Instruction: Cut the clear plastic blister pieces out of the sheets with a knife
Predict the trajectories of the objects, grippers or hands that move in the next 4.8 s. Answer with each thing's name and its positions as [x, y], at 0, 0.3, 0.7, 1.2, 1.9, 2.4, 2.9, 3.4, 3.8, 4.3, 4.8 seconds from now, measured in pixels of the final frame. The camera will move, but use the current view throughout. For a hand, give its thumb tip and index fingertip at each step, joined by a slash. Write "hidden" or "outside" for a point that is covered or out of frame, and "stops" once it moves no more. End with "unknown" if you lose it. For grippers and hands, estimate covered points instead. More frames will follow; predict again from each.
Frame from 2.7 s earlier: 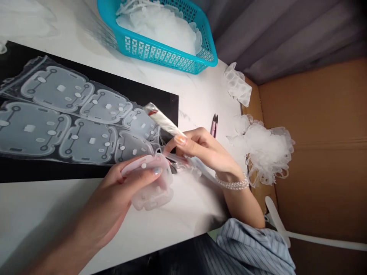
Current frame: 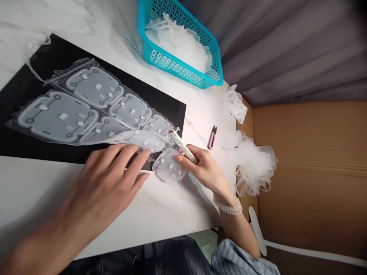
white-handled craft knife: [183, 147] [183, 135] [181, 118] [213, 97] [168, 152] [152, 178] [164, 172] [197, 144] [202, 151] [190, 166] [186, 185]
clear plastic blister sheet: [100, 115] [116, 124] [122, 123] [106, 108] [86, 96] [86, 96] [100, 101] [113, 136] [102, 137] stops
clear plastic blister piece: [143, 140] [147, 151] [144, 154] [113, 137] [114, 130] [114, 130] [130, 130] [160, 138] stops
clear plastic blister piece: [103, 131] [116, 139] [114, 138] [96, 120] [82, 111] [82, 111] [85, 112] [129, 152] hidden hidden hidden
left hand: [148, 182]/[152, 159] [98, 154]/[105, 123] [96, 71]/[87, 78] [83, 111]/[85, 82] [127, 181]/[124, 151] [109, 185]/[121, 156] [35, 60]/[26, 61] [91, 213]/[86, 164] [134, 175]/[147, 154] [138, 181]/[148, 151] [137, 180]/[147, 151]
right hand: [176, 156]/[180, 162] [181, 136]/[184, 136] [176, 131]/[178, 130] [198, 111]/[187, 117] [132, 143]/[124, 136] [160, 149]/[150, 136] [173, 154]/[163, 159] [195, 135]/[194, 134] [176, 146]/[159, 127] [154, 149]/[145, 145] [149, 152]/[140, 147]

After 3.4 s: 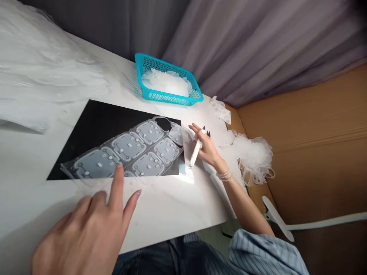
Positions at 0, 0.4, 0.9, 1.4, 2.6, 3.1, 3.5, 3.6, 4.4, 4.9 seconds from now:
white-handled craft knife: [197, 147] [198, 148] [193, 161] [193, 173] [178, 189] [227, 135] [232, 133] [237, 134] [245, 172] [196, 166]
clear plastic blister sheet: [132, 157] [127, 157] [127, 157] [127, 157] [127, 157] [132, 158] [131, 158] [131, 159] [124, 156] [124, 156]
clear plastic blister piece: [167, 150] [167, 148] [167, 148] [167, 148] [167, 148] [204, 136] [206, 130] [212, 129] [163, 150] [160, 148]
left hand: [134, 206]/[130, 169] [155, 181]/[160, 164] [159, 185]/[161, 161] [158, 185]/[161, 160] [157, 186]/[160, 161] [155, 190]/[163, 163] [158, 186]/[162, 160] [156, 185]/[161, 161] [173, 147]/[175, 148] [171, 150]/[173, 148]
right hand: [193, 141]/[192, 141] [180, 147]/[166, 140] [165, 156]/[159, 155] [162, 159]/[156, 157] [167, 164]/[158, 155] [217, 131]/[217, 129] [221, 126]/[222, 123] [224, 128]/[227, 125] [207, 147]/[201, 154] [176, 150]/[190, 150]

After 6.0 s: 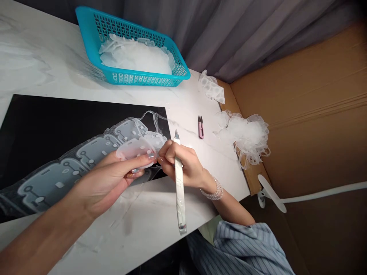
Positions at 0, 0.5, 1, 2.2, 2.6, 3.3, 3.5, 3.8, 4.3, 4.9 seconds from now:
white-handled craft knife: [179, 182] [202, 164] [201, 206] [195, 215] [195, 221] [159, 30] [135, 8] [192, 102] [158, 150] [150, 145]
clear plastic blister sheet: [95, 168] [95, 168] [95, 168] [95, 168] [95, 168] [95, 168] [95, 168] [95, 168] [104, 175] [110, 165]
clear plastic blister piece: [136, 153] [131, 148] [129, 152] [134, 147] [137, 150] [128, 31] hidden hidden hidden hidden
clear plastic blister piece: hidden hidden hidden hidden hidden [121, 177] [121, 177] [121, 177] [130, 174] [133, 170]
left hand: [157, 155]/[150, 159] [151, 146]/[149, 149] [147, 148]/[155, 148] [92, 147]/[135, 118] [104, 166]/[130, 112] [13, 106]/[51, 94] outside/[23, 128] [111, 206]/[116, 176] [70, 155]/[74, 157] [88, 146]/[90, 150]
right hand: [161, 161]/[175, 168] [185, 134]/[199, 147] [156, 158]/[189, 173] [162, 169]/[186, 201] [169, 174]/[191, 218] [140, 10]/[160, 24] [125, 3]/[133, 18] [165, 84]/[165, 100] [157, 133]/[164, 131] [161, 131]/[152, 133]

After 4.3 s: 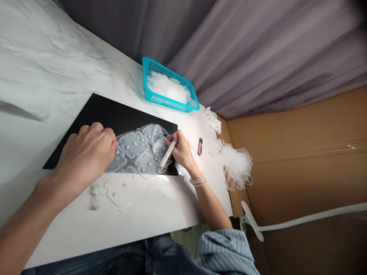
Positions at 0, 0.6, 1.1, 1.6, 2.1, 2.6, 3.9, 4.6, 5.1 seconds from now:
white-handled craft knife: [169, 153] [162, 148] [198, 132] [194, 136] [186, 146] [176, 143] [173, 163] [145, 192] [204, 144]
clear plastic blister sheet: [131, 159] [134, 154] [132, 141] [126, 138] [126, 138] [126, 138] [126, 138] [126, 138] [125, 145]
clear plastic blister piece: [147, 164] [148, 163] [143, 153] [146, 150] [149, 147] [149, 147] [149, 147] [149, 147] [173, 144]
left hand: [114, 138]/[110, 141] [129, 136]/[124, 139] [129, 113]/[126, 120] [136, 158]/[142, 156] [133, 179]/[144, 160] [132, 184]/[145, 162] [131, 188]/[140, 160] [127, 185]/[138, 161] [132, 187]/[141, 163]
right hand: [171, 140]/[177, 140] [173, 140]/[166, 140] [195, 131]/[194, 132] [186, 130]/[192, 130] [179, 133]/[165, 140] [169, 135]/[155, 148] [142, 154]/[139, 156] [145, 162]/[137, 151] [188, 137]/[185, 136]

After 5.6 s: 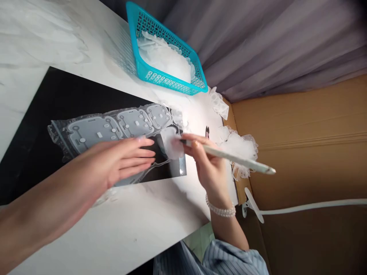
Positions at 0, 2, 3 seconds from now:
white-handled craft knife: [227, 157] [188, 137] [198, 171]
clear plastic blister piece: [172, 143] hidden [149, 149]
right hand: [189, 147]/[181, 140] [166, 123]/[181, 131] [174, 145]/[191, 148]

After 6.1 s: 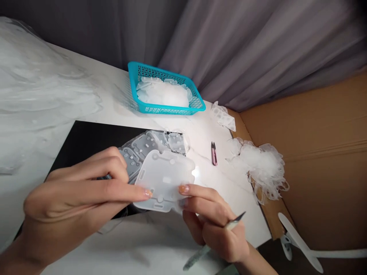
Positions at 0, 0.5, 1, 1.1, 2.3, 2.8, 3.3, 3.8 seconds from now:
white-handled craft knife: [214, 241] [217, 222] [182, 76] [187, 83] [192, 173] [187, 175] [171, 207] [206, 153]
clear plastic blister sheet: [143, 151] [143, 151] [142, 166] [143, 167] [127, 161] [134, 158] [137, 159] [111, 123]
left hand: [139, 188]/[149, 197] [137, 170]/[140, 161] [122, 147]/[120, 133] [125, 149]/[123, 138] [133, 212]/[146, 186] [118, 152]/[121, 137] [148, 145]/[140, 144] [59, 60]/[97, 68]
right hand: [194, 206]/[206, 248] [192, 182]/[208, 212] [173, 66]/[173, 70] [177, 74]/[177, 78] [165, 161]/[158, 158] [171, 144]/[165, 142] [162, 181]/[176, 184] [167, 136]/[189, 141]

